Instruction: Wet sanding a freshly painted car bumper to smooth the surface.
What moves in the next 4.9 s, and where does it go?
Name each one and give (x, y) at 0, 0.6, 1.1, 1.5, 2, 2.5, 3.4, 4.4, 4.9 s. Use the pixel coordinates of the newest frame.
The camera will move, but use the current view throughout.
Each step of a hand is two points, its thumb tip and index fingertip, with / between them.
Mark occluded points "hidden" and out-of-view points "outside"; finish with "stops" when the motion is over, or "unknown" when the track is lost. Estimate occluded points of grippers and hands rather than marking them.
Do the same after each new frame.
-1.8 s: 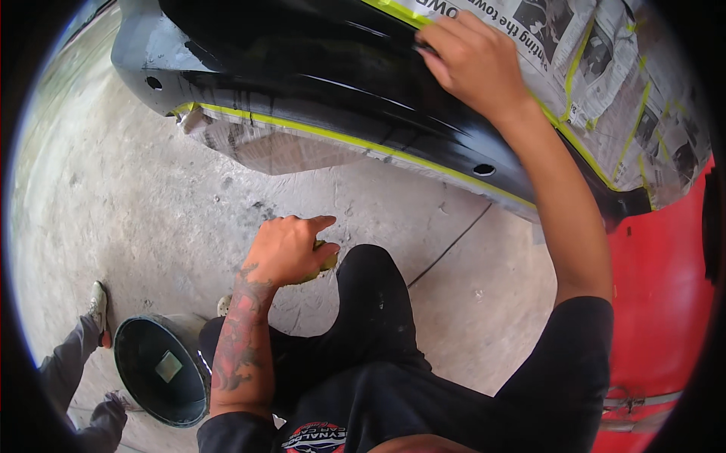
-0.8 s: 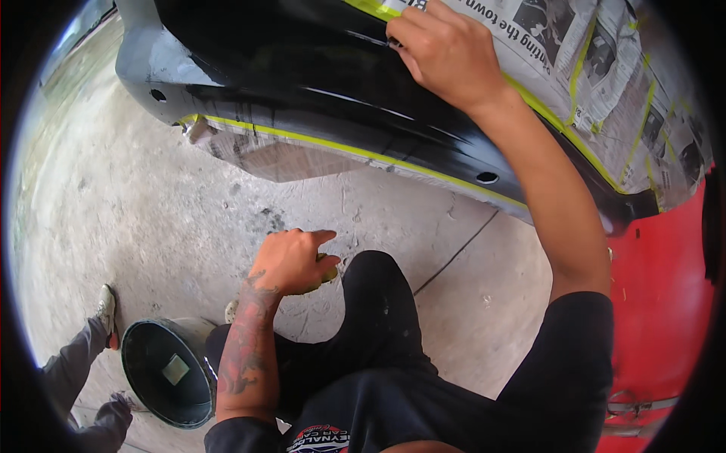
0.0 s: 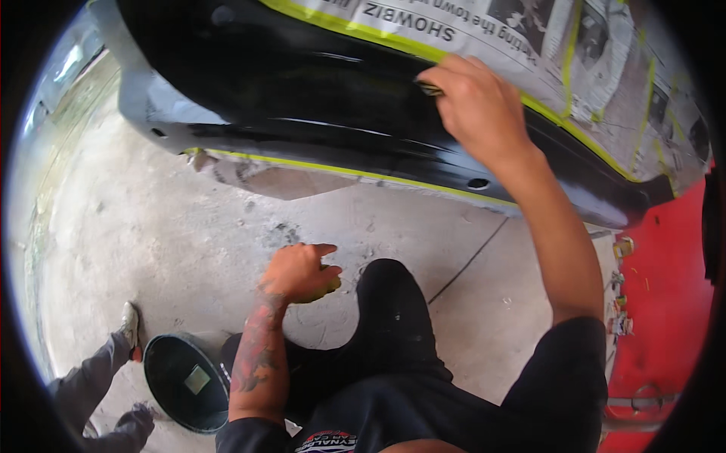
black sandpaper sheet: (430, 87) (462, 97) (457, 96) (452, 96) (446, 96) (433, 97) (570, 241) (526, 258) (505, 114)
yellow-green cloth: (327, 283) hidden hidden hidden hidden (297, 286) (240, 51) (402, 81) (215, 244)
left hand: (339, 269)/(332, 246) (340, 265)/(332, 244) (321, 269)/(315, 248) (308, 281)/(302, 261) (314, 266)/(306, 245) (312, 263)/(305, 244) (261, 65)/(236, 51) (422, 92)/(390, 82) (209, 233)/(207, 220)
right hand: (460, 96)/(442, 82) (476, 98)/(454, 72) (450, 91)/(433, 71) unknown

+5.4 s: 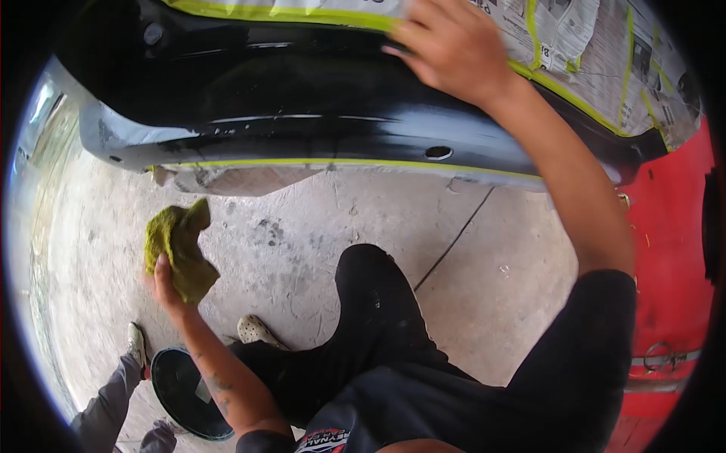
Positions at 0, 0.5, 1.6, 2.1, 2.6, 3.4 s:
black sandpaper sheet: (399, 48) (398, 46) (400, 47) (307, 296) (411, 235) (380, 246)
yellow-green cloth: (181, 249) (177, 251) (160, 271) (108, 184) (330, 96) (197, 242)
left hand: (158, 254)/(163, 228) (140, 264)/(152, 235) (120, 298)/(124, 240) (74, 165)/(88, 147) (409, 86)/(387, 81) (189, 271)/(174, 261)
right hand: (396, 48)/(406, 33) (393, 51)/(406, 37) (387, 45)/(392, 31) (297, 301)/(295, 290) (412, 230)/(417, 194) (376, 243)/(377, 238)

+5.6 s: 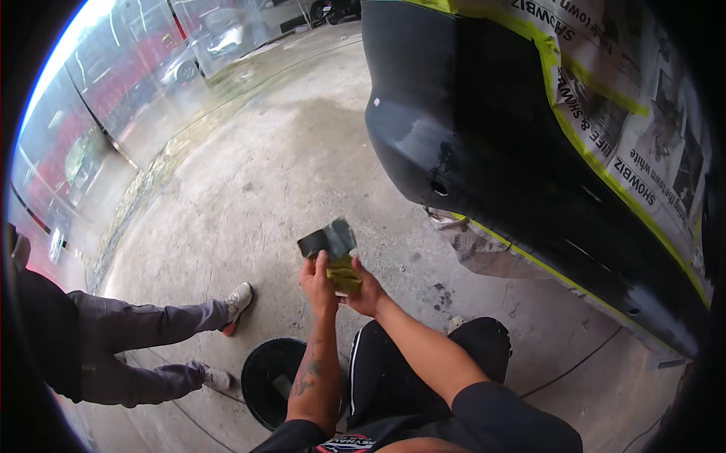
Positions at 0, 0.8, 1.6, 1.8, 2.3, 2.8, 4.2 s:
black sandpaper sheet: (327, 240) (230, 332) (298, 392) (282, 334) (333, 148) (369, 112) (335, 226)
yellow-green cloth: (344, 275) (313, 386) (322, 389) stops
left hand: (314, 246)/(318, 246) (212, 330)/(225, 319) (295, 386)/(295, 382) (283, 339)/(286, 328) (332, 155)/(333, 146) (361, 127)/(365, 102) (304, 213)/(315, 206)
right hand: (350, 259)/(331, 260) (301, 383)/(288, 361) (372, 326)/(360, 310) (346, 329)/(330, 308) (362, 274)/(368, 226) (377, 307)/(366, 267) (375, 265)/(376, 238)

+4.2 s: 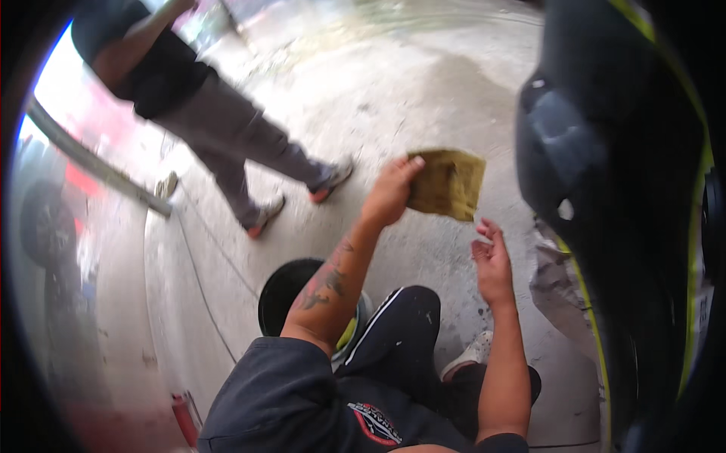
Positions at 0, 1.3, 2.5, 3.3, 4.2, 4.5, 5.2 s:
black sandpaper sheet: (445, 183) (403, 248) (423, 224) (435, 223) (488, 109) (524, 82) (524, 90)
pale green sanding block: hidden (307, 292) (449, 223) (447, 231) (494, 101) (529, 72) (536, 88)
left hand: (421, 155)/(434, 153) (306, 293)/(306, 289) (417, 214)/(426, 186) (433, 221)/(444, 203) (496, 122)/(484, 112) (528, 80)/(522, 68) (531, 85)/(524, 70)
right hand: (461, 244)/(476, 217) (413, 244)/(411, 235) (458, 225)/(466, 210) (447, 238)/(465, 211) (447, 248)/(473, 212) (454, 282)/(474, 238) (458, 300)/(472, 255)

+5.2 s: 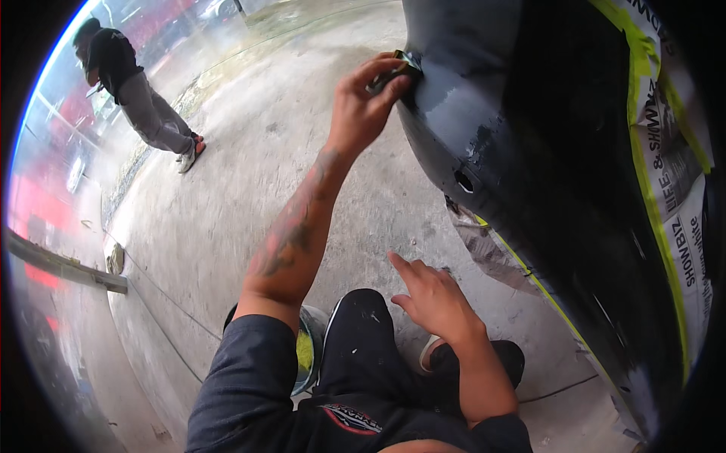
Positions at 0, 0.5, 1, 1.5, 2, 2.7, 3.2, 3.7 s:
black sandpaper sheet: (397, 70) (410, 65) (400, 55) (396, 50) (399, 54) (404, 60) (410, 71) (419, 67)
pale green sanding block: (395, 68) (407, 58) (395, 48) hidden hidden hidden hidden (415, 62)
left hand: (402, 63)/(394, 49) (403, 63)/(397, 51) (402, 54)/(398, 47) (400, 47)/(394, 45) (398, 47)/(390, 55) (407, 59)/(406, 51) (415, 62)/(415, 49) (414, 57)/(415, 49)
right hand: (394, 296)/(392, 250) (396, 298)/(394, 255) (391, 297)/(388, 259) (390, 299)/(387, 264) (388, 299)/(383, 265) (510, 102)/(543, 65) (518, 58)/(545, 41) (524, 56)/(549, 47)

